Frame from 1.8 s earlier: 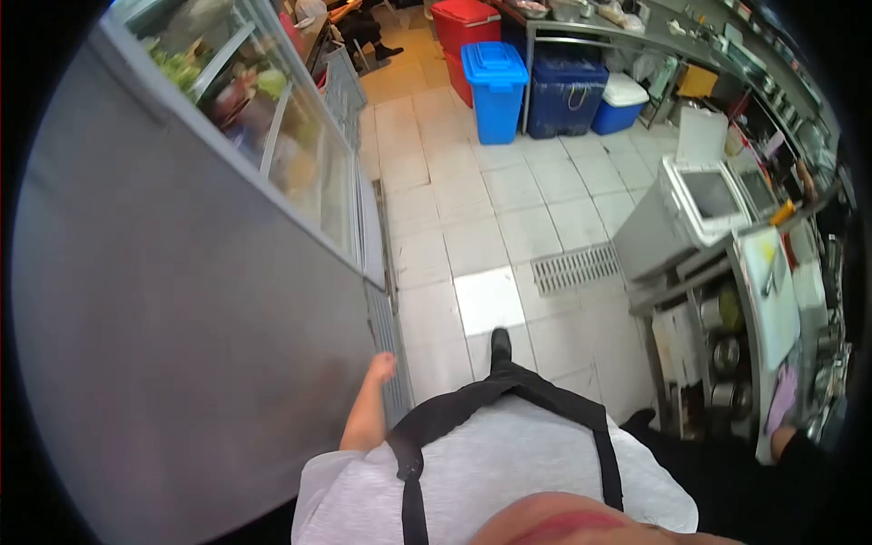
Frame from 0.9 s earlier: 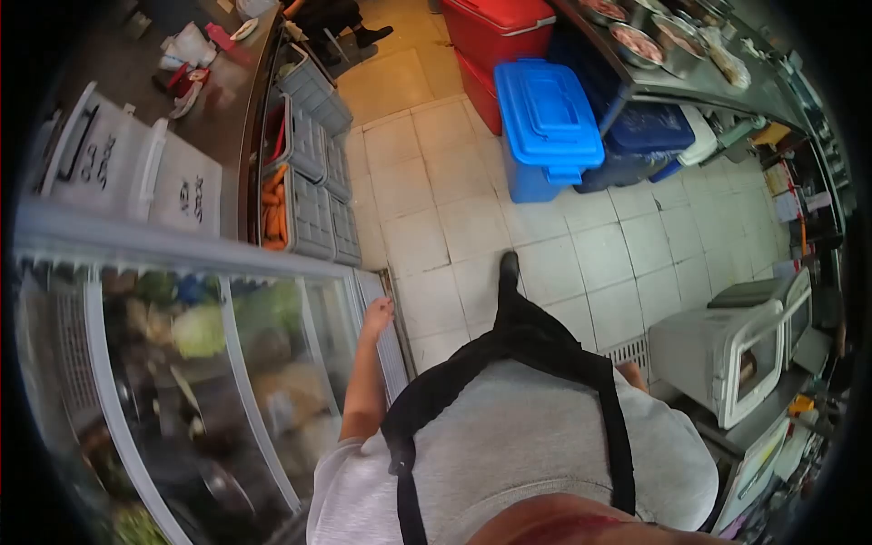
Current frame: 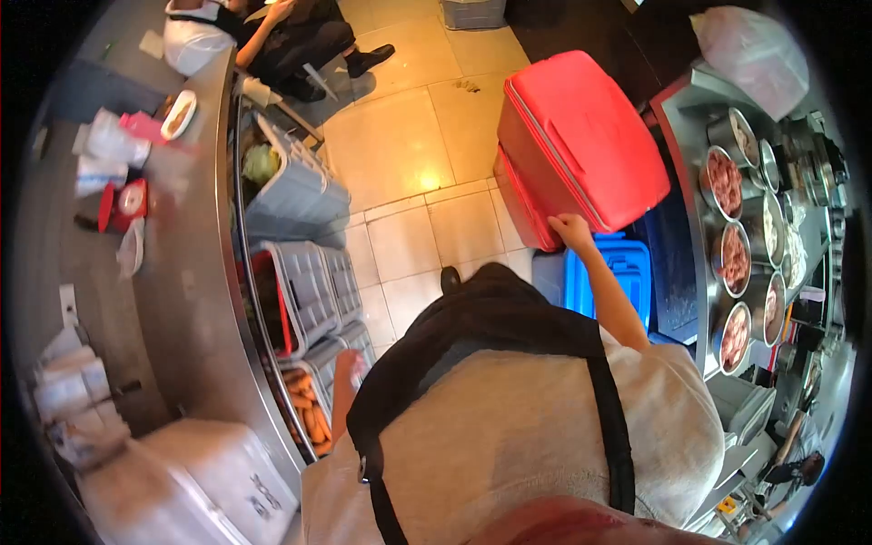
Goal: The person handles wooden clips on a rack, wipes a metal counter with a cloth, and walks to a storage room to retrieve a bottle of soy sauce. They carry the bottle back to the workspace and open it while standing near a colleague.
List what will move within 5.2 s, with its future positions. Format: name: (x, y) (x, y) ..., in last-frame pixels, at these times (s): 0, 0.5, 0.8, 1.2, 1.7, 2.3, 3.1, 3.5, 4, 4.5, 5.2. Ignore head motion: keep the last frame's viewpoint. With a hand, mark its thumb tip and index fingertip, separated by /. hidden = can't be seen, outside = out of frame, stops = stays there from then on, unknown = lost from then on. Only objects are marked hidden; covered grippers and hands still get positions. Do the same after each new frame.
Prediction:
left hand: (358, 347)/(361, 347) (331, 153)/(330, 161) (347, 149)/(349, 150) (355, 17)/(356, 17) outside outside outside outside unknown
right hand: (552, 214)/(561, 225) (533, 21)/(539, 33) outside (504, 23)/(507, 28) outside outside outside outside outside outside outside

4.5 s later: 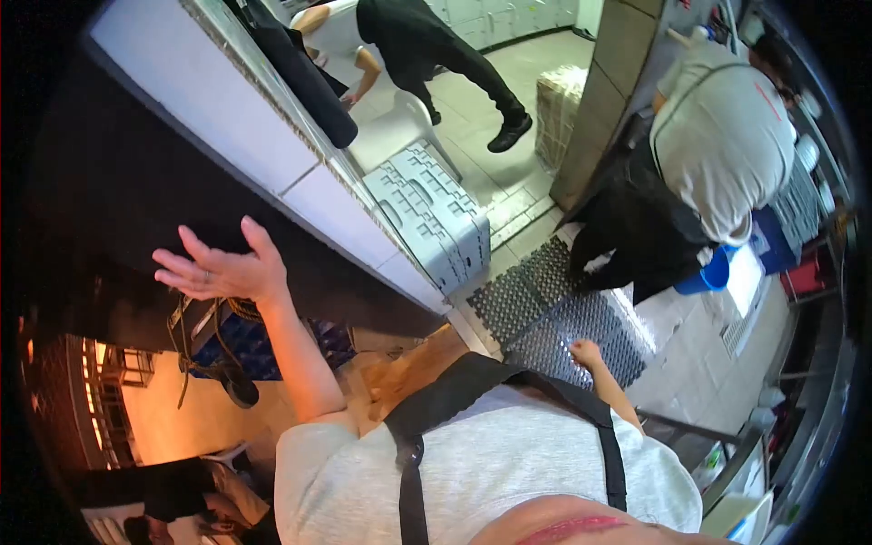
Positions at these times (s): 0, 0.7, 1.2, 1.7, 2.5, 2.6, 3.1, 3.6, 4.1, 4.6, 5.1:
left hand: (245, 209)/(182, 222) (226, 195)/(184, 211) (243, 128)/(219, 138) (316, 22)/(306, 26) outside outside outside outside outside outside outside
right hand: (570, 345)/(573, 349) (512, 181)/(514, 186) (541, 187)/(544, 189) (552, 144)/(555, 145) (542, 61)/(543, 64) (547, 59)/(548, 62) (564, 62)/(564, 64) outside outside outside outside

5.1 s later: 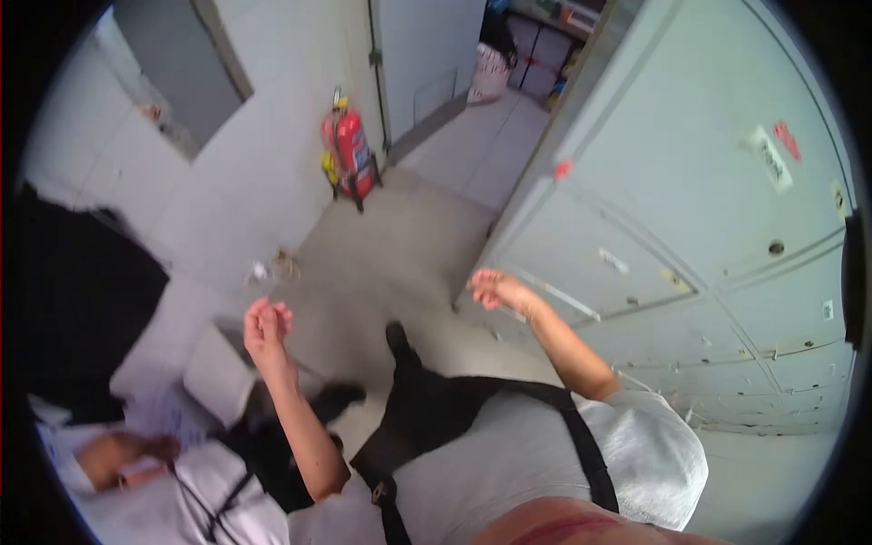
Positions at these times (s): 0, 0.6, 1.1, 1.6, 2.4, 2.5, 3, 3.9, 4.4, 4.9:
large soy sauce bottle with red cap: hidden hidden hidden hidden hidden hidden hidden (725, 64) (722, 59) (671, 14)
left hand: (261, 308)/(262, 300) (450, 80)/(459, 81) (426, 44)/(427, 43) (503, 8)/(504, 15) (540, 3)/(539, 7) (546, 1)/(544, 4) outside outside outside (595, 6)/outside
right hand: (474, 283)/(471, 286) (448, 195)/(452, 192) (498, 94)/(498, 97) (525, 49)/(525, 53) (631, 11)/(632, 14) (644, 11)/(645, 14) (705, 51)/(706, 53) (714, 62)/(725, 70) (710, 58)/(723, 63) (666, 10)/(673, 12)

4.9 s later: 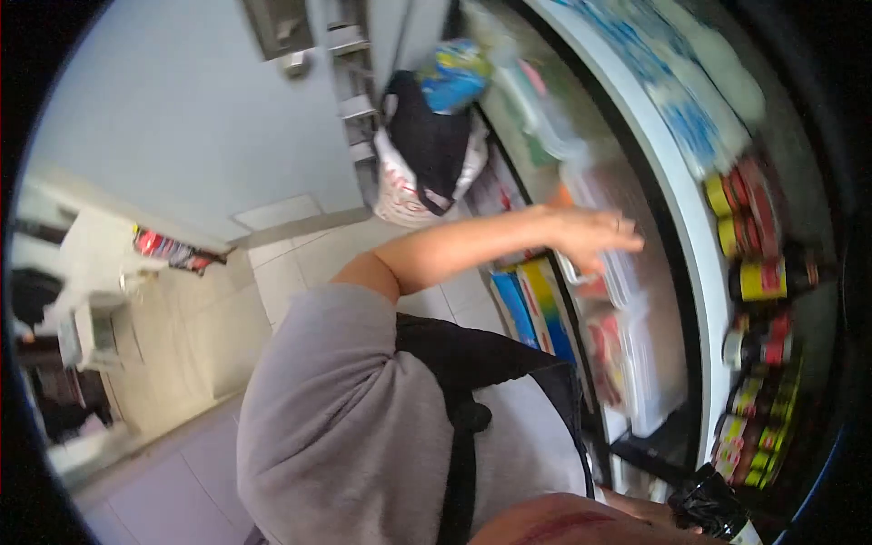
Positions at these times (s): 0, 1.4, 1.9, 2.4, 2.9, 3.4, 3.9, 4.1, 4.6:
large soy sauce bottle with red cap: (722, 515) (48, 271) (41, 364) hidden hidden hidden hidden hidden hidden
left hand: (596, 265)/(638, 240) (61, 299)/(52, 305) (37, 356)/(40, 359) unknown
right hand: (726, 504)/(745, 499) (54, 273)/(52, 269) (46, 357)/(39, 352) (39, 348)/(39, 350) unknown

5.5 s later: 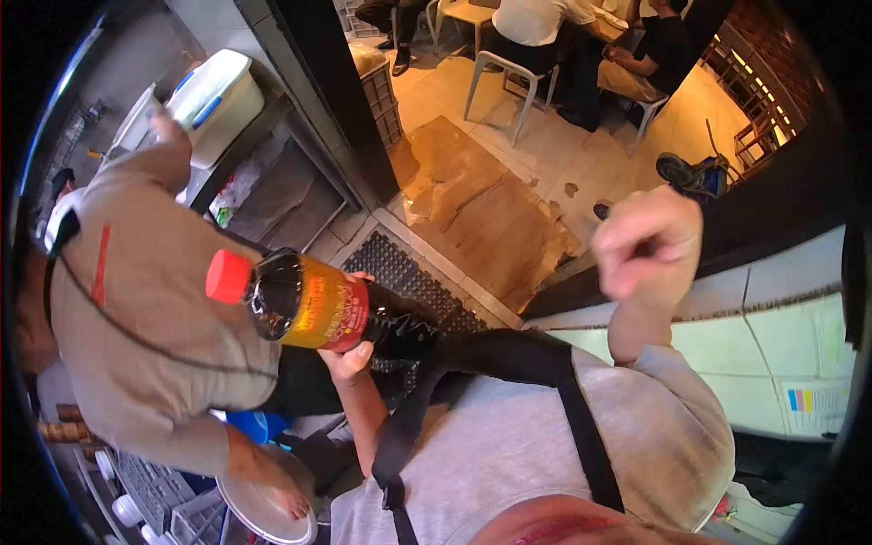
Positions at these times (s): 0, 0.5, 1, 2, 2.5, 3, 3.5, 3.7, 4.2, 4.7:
large soy sauce bottle with red cap: (327, 311) (324, 131) (398, 33) outside outside outside outside outside outside outside
left hand: (369, 341)/(331, 273) (347, 140)/(320, 118) (410, 37)/(398, 31) outside outside outside outside outside outside outside
right hand: (617, 300)/(605, 240) (470, 99)/(459, 79) (565, 212)/(566, 213) (462, 36)/(466, 38) (440, 21)/(443, 23) outside (379, 20)/(383, 20) (371, 15)/(375, 16) outside outside

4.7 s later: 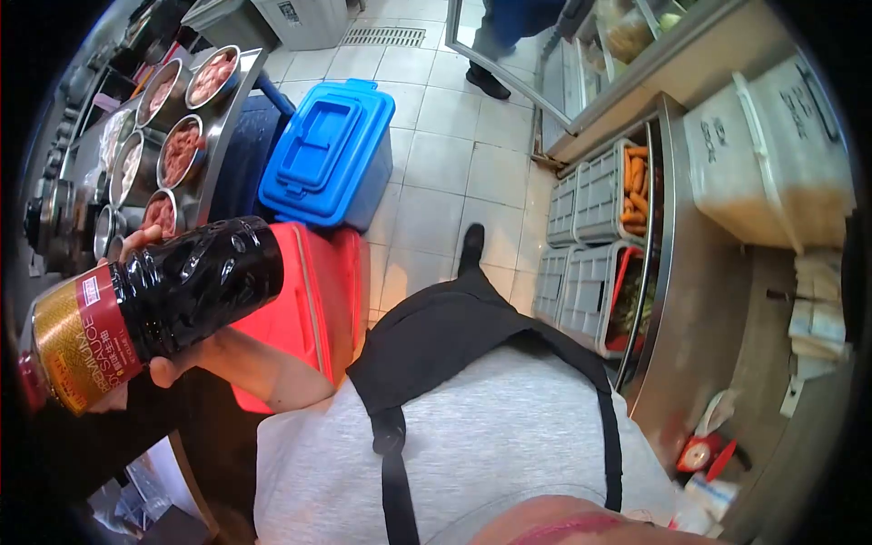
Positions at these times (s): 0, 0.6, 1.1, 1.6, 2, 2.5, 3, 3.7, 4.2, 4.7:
large soy sauce bottle with red cap: (140, 316) (236, 16) outside outside outside outside outside hidden hidden hidden
left hand: (156, 366)/(129, 235) (249, 16)/(210, 11) outside outside outside outside unknown
right hand: (581, 366)/(580, 377) (517, 60)/(524, 64) (432, 18)/(440, 19) outside outside outside outside outside outside outside

